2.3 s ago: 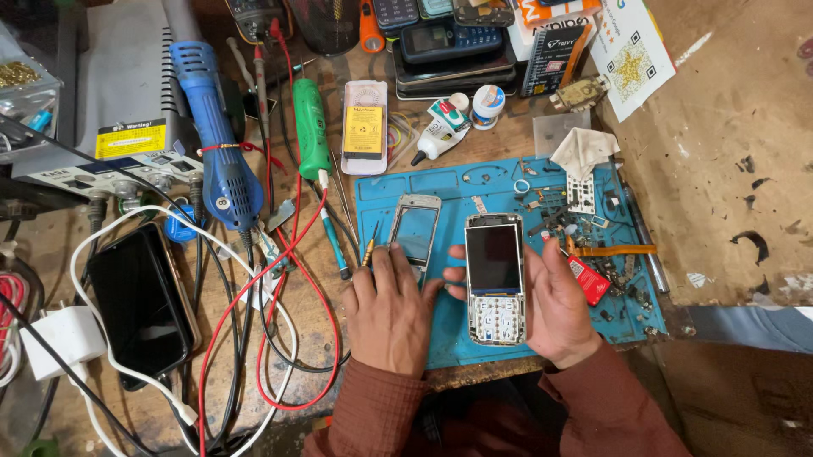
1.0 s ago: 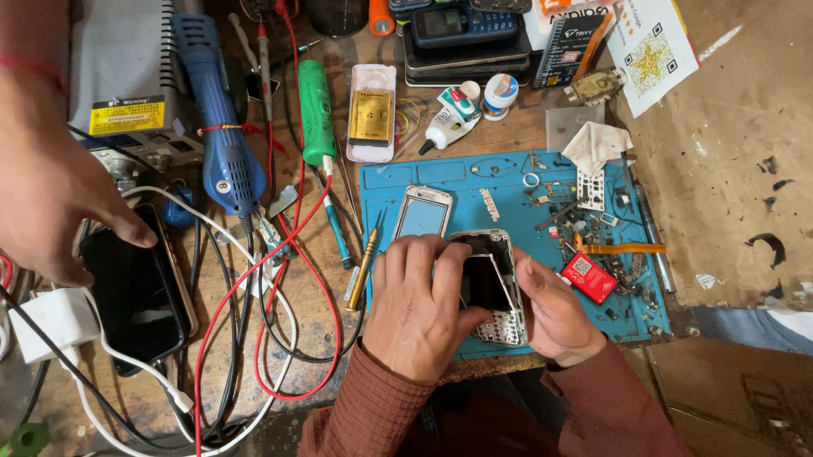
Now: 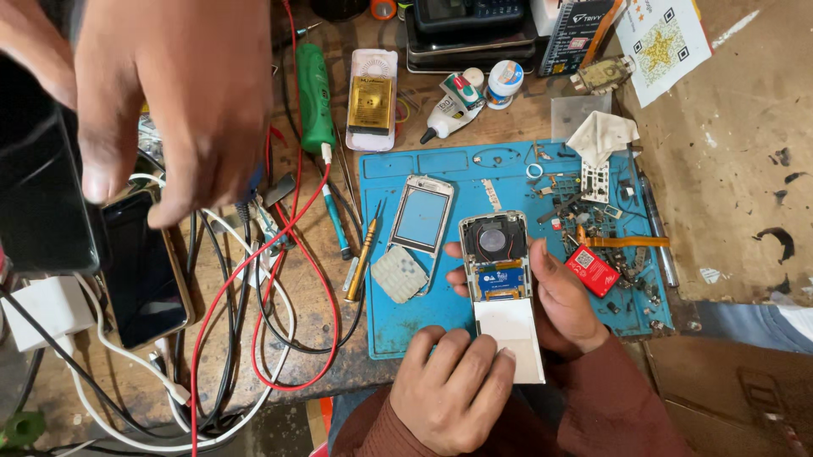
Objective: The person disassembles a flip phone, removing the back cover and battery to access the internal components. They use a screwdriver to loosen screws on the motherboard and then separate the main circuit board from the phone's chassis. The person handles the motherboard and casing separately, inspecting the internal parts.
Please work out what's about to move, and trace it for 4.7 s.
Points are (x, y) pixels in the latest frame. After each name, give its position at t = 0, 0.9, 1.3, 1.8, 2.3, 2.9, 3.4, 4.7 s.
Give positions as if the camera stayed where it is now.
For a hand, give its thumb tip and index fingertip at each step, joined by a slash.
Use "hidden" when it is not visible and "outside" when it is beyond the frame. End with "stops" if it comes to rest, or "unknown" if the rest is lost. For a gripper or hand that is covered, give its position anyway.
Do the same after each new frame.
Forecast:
opened silver keypad phone: (500, 282) (504, 275) (501, 275) (501, 276) (500, 277) (499, 277) (503, 276) (488, 263)
left hand: (500, 373)/(504, 347) (493, 363)/(501, 332) (496, 357)/(507, 328) (520, 368)/(505, 337) (515, 363)/(504, 336) (507, 359)/(500, 331) (509, 359)/(499, 328) (468, 259)/(446, 224)
right hand: (544, 239)/(471, 232) (549, 231)/(477, 228) (541, 249)/(479, 225) (512, 278)/(480, 230) (517, 279)/(479, 232) (534, 283)/(481, 226) (595, 245)/(486, 223) (541, 246)/(473, 233)

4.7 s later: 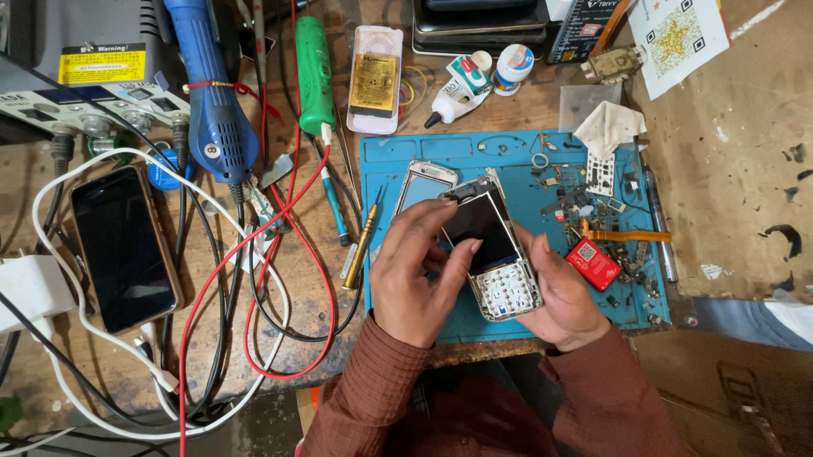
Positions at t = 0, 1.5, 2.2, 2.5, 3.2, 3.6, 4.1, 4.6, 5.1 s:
opened silver keypad phone: (493, 250) (498, 237) (498, 236) (496, 236) (498, 235) (502, 233) stops
left hand: (472, 244)/(452, 208) (493, 306)/(479, 289) (506, 304)/(481, 287) (505, 302)/(483, 286) (501, 305)/(488, 287) (500, 304)/(489, 283) (497, 297)/(480, 283) (495, 302)/(482, 280) (533, 279)/(463, 211)
right hand: (548, 234)/(477, 218) (558, 232)/(482, 203) (560, 243)/(486, 198) (551, 254)/(489, 196) (540, 251)/(493, 192) (544, 245)/(499, 189) (544, 239)/(500, 190) (539, 252)/(510, 189) (522, 275)/(522, 199)

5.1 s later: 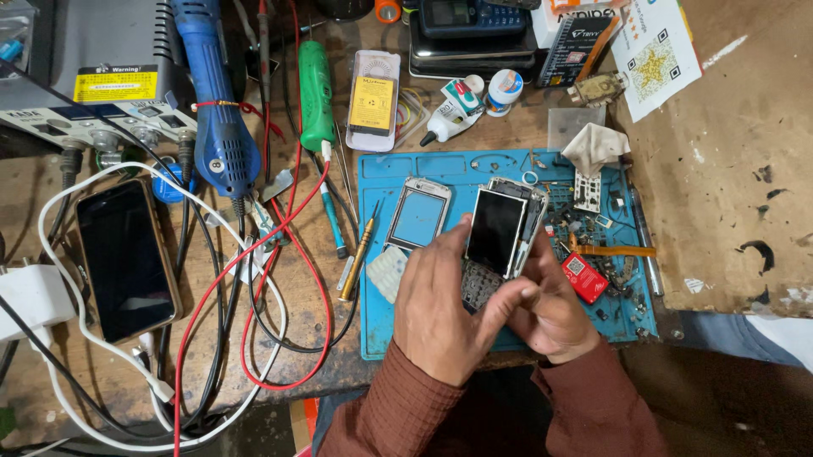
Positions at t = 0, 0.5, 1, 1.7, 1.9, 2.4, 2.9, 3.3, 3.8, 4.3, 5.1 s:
opened silver keypad phone: (502, 245) (500, 241) (505, 248) (499, 249) (499, 250) (494, 261) (493, 261) (492, 263) (489, 264) (501, 254) (517, 248)
left hand: (528, 288)/(461, 221) (501, 269)/(439, 195) (493, 316)/(436, 262) (483, 320)/(442, 265) (479, 316)/(439, 260) (476, 319)/(445, 247) (474, 320)/(444, 249) (474, 325)/(446, 252) (472, 323)/(443, 248) (519, 321)/(456, 244) (540, 338)/(514, 284)
right hand: (517, 285)/(517, 213) (520, 282)/(511, 205) (523, 284)/(502, 206) (516, 281)/(502, 208) (514, 285)/(502, 205) (514, 301)/(499, 210) (510, 299)/(498, 213) (506, 301)/(496, 214) (511, 298)/(490, 215) (530, 268)/(491, 222) (546, 242)/(493, 227)

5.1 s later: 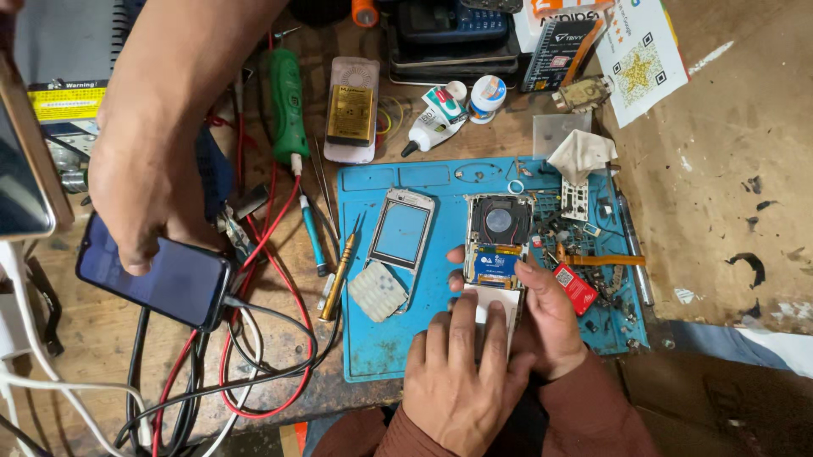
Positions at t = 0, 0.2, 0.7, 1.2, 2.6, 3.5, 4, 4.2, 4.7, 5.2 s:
opened silver keypad phone: (497, 267) (499, 267) (483, 285) (483, 286) (476, 288) (474, 289) (469, 291) (468, 291) (475, 281) (476, 284)
gold precision screwdriver: (343, 269) (343, 269) (341, 257) (346, 248) (429, 298) (427, 300) (426, 295) (428, 291) (435, 282) (438, 286)
white rubber keypad: (377, 291) (377, 291) (377, 291) (377, 295) (364, 302) stops
left hand: (522, 358)/(494, 305) (529, 377)/(496, 324) (332, 312)/(325, 296) (333, 277)/(324, 276) (415, 336)/(405, 312) (415, 339)/(406, 312) (415, 333)/(407, 305) (418, 335)/(409, 301) (423, 328)/(417, 297) (436, 323)/(412, 310)
right hand: (525, 261)/(473, 243) (527, 261)/(473, 244) (520, 264)/(458, 253) (519, 266)/(458, 247) (516, 266)/(455, 251) (513, 271)/(457, 251) (504, 280)/(450, 248) (504, 277)/(452, 249) (511, 259)/(449, 260) (507, 263)/(443, 266)

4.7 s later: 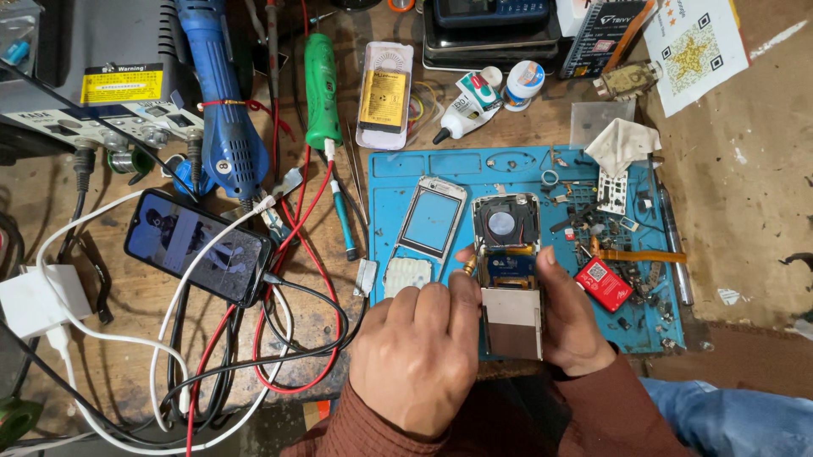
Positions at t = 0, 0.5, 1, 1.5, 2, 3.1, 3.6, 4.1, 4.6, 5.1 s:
gold precision screwdriver: (469, 268) (473, 273) (468, 259) hidden hidden hidden hidden hidden (457, 274) (455, 288)
left hand: (459, 310)/(454, 278) (473, 305)/(449, 291) (450, 299)/(441, 297) (452, 286)/(441, 279) (452, 296)/(439, 311) (453, 285)/(439, 290) (447, 302)/(434, 301) (463, 318)/(440, 307) (450, 298)/(431, 297) (460, 300)/(444, 334)
right hand: (548, 248)/(482, 248) (544, 252)/(477, 253) (545, 243)/(483, 253) (538, 241)/(479, 248) (523, 248)/(480, 248) (521, 244)/(477, 248) (524, 246)/(473, 249) (528, 246)/(470, 250) (533, 246)/(470, 255) (532, 252)/(460, 265)

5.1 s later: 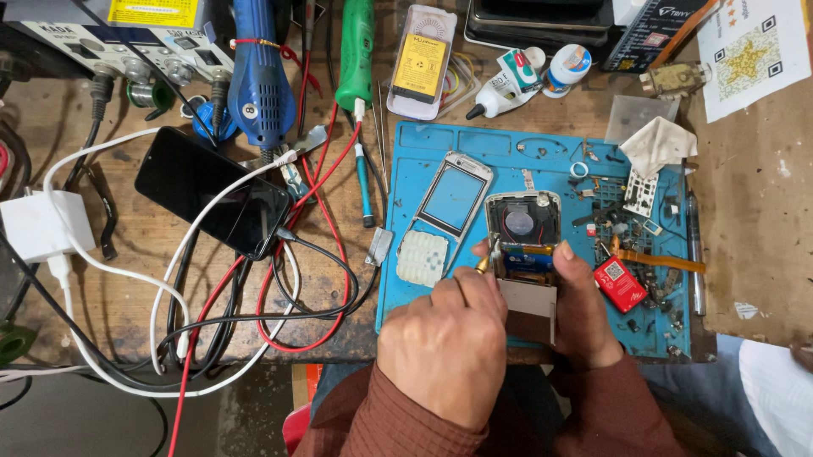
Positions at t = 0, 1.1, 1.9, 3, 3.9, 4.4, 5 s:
gold precision screwdriver: (484, 264) hidden (472, 251) (469, 252) (467, 258) (449, 273) hidden
left hand: (488, 276)/(466, 308) (465, 282)/(449, 282) (465, 277)/(447, 272) (471, 275)/(447, 279) (480, 278)/(447, 277) (457, 285)/(452, 258) (459, 284)/(450, 266)
right hand: (564, 239)/(485, 244) (551, 245)/(488, 247) (556, 247)/(497, 241) (552, 245)/(495, 236) (553, 245)/(492, 234) (551, 235)/(492, 225) (553, 233)/(493, 227)

